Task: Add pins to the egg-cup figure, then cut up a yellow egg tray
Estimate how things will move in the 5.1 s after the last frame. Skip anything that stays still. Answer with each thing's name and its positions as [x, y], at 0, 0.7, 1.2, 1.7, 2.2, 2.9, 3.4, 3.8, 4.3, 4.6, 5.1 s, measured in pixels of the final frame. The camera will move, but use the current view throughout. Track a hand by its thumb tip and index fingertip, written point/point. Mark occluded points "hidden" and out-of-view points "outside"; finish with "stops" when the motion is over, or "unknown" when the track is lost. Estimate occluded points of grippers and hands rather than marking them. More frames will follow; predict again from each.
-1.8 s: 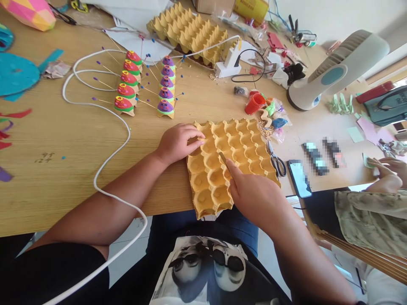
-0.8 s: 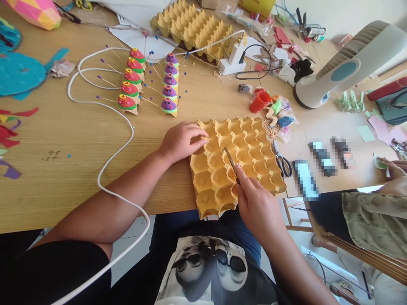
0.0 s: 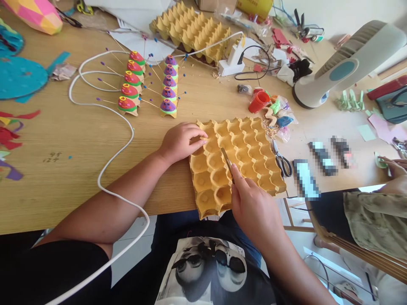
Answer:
right hand: [236, 187]/[233, 165] [242, 174]/[233, 157] [244, 180]/[234, 160] [246, 186]/[235, 163] [239, 185]/[236, 164] [244, 185]/[235, 162] [243, 187]/[235, 163] [242, 187]/[235, 163] [242, 187]/[236, 163] [239, 190]/[233, 166] [242, 194]/[232, 168]

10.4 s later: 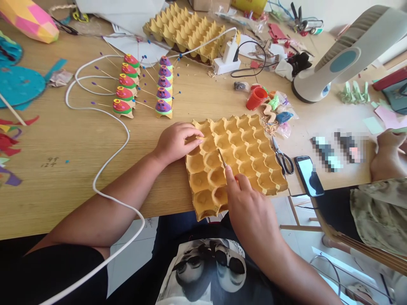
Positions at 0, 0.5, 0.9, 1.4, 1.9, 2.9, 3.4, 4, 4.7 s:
right hand: [240, 194]/[228, 167] [238, 196]/[226, 169] [235, 195]/[225, 169] [239, 195]/[225, 169] [240, 193]/[227, 168] [233, 186]/[228, 163] stops

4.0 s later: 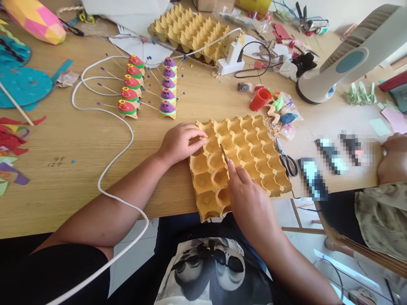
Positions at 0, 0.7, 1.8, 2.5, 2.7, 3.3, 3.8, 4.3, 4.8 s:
utility knife: [228, 161] [227, 162] [227, 162] [227, 161] [228, 162] [229, 165] [230, 168] stops
right hand: [241, 188]/[230, 163] [239, 188]/[229, 163] [237, 189]/[226, 166] [236, 188]/[226, 165] [238, 187]/[228, 164] [242, 193]/[228, 167] [248, 200]/[230, 172] stops

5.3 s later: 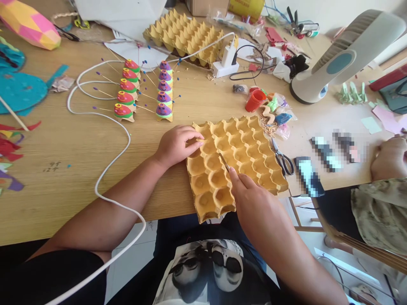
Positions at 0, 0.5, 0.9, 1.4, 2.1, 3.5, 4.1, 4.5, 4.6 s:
yellow egg tray: [234, 164] [234, 164] [234, 164] [234, 163] [234, 164] [235, 165] [234, 150] stops
utility knife: [228, 169] [226, 165] [228, 169] [227, 167] [227, 166] [247, 182] [246, 163] [243, 167] [240, 167]
left hand: [201, 141]/[202, 139] [201, 141]/[203, 139] [201, 141]/[202, 139] [201, 141]/[203, 139] [201, 141]/[202, 139] [212, 171]/[216, 159] [209, 156]/[212, 150] [211, 157]/[215, 152] [211, 157]/[215, 151]
right hand: [246, 198]/[228, 169] [246, 195]/[229, 167] [246, 196]/[228, 167] [245, 196]/[228, 168] [246, 195]/[228, 166] [249, 200]/[253, 180] [247, 178]/[249, 159] [250, 184]/[242, 161] [248, 183]/[240, 160]

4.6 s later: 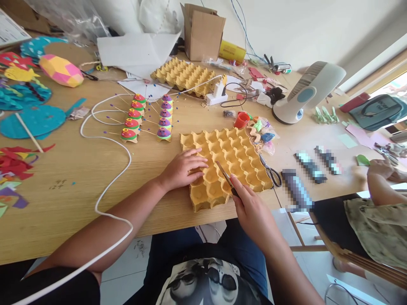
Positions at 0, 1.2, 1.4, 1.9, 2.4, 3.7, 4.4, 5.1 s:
utility knife: [230, 180] [223, 178] [224, 177] [221, 176] [220, 174] [222, 180] [223, 175] [221, 176]
right hand: [237, 195]/[229, 174] [232, 200]/[226, 177] [231, 199]/[227, 176] [226, 198]/[224, 176] [226, 199]/[223, 176] [235, 208]/[225, 181] [230, 196]/[226, 174] [231, 199]/[225, 175]

